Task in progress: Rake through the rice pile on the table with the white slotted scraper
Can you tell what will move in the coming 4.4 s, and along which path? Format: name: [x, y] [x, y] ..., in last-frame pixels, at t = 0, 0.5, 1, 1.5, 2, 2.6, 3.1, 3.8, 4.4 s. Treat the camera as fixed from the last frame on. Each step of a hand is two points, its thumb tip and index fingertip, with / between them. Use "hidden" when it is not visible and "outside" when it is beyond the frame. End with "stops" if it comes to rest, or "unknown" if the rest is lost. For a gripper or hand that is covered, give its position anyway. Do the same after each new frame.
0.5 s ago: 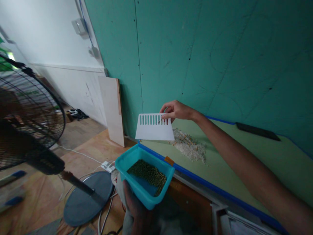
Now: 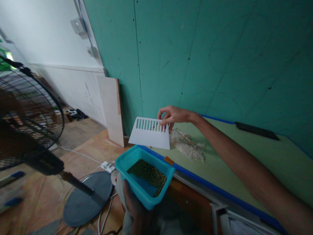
white slotted scraper: [150, 134] [150, 136] [181, 117] [196, 129] [188, 138] [186, 141] [185, 143] [183, 144] [183, 144]
teal plastic tub of beans: [146, 176] [146, 177] [152, 180] stops
right hand: [159, 127]/[159, 122] [158, 128]/[156, 124] [193, 112]/[194, 113] [205, 128]/[204, 127] [198, 137]/[200, 135] [196, 139]/[197, 137] [195, 140]/[196, 138] stops

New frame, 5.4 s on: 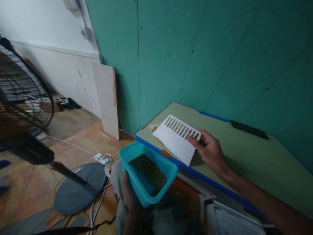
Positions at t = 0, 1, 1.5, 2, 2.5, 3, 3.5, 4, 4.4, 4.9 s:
white slotted scraper: [177, 138] [172, 142] [171, 144] [191, 127] [193, 129] [191, 130] [189, 131] [189, 130] [192, 129] [188, 131]
right hand: [188, 137]/[188, 134] [184, 140]/[184, 138] [184, 141]/[184, 139] [201, 126]/[203, 125] [202, 126]/[203, 126] [201, 127]/[201, 126] [199, 127]/[199, 127] [201, 126]/[201, 126] [201, 126]/[202, 126] [198, 127]/[198, 127]

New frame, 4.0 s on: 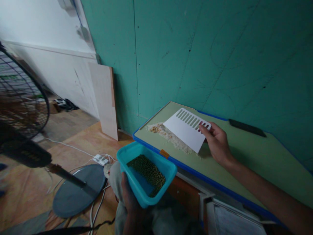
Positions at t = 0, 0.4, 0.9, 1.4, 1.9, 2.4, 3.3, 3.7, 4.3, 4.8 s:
white slotted scraper: [187, 129] [190, 128] [187, 131] [185, 132] [185, 131] [181, 133] [176, 137] [174, 137] [173, 138] [172, 138]
right hand: [199, 126]/[199, 126] [199, 125]/[200, 125] [196, 127]/[196, 126] [194, 127]/[195, 128] [196, 127]/[196, 127] [192, 130]/[193, 129] [187, 134]/[188, 131] [185, 134]/[186, 132] stops

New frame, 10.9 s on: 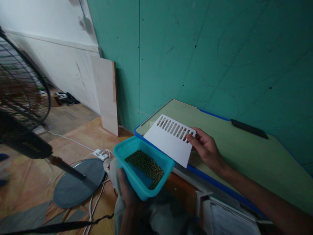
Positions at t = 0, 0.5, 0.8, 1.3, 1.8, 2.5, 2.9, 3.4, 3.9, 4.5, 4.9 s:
white slotted scraper: [171, 140] [170, 137] [168, 137] [168, 138] [173, 132] [179, 131] [190, 133] [189, 134] [186, 131] [188, 140] [182, 151]
right hand: [187, 136]/[184, 132] [185, 135]/[183, 130] [183, 135]/[181, 131] [183, 135]/[182, 131] [189, 132]/[188, 129] [193, 128]/[192, 124] [204, 126]/[203, 121] [202, 127]/[200, 124] [201, 127]/[200, 123] [201, 148]/[200, 147] [194, 162]/[193, 158]

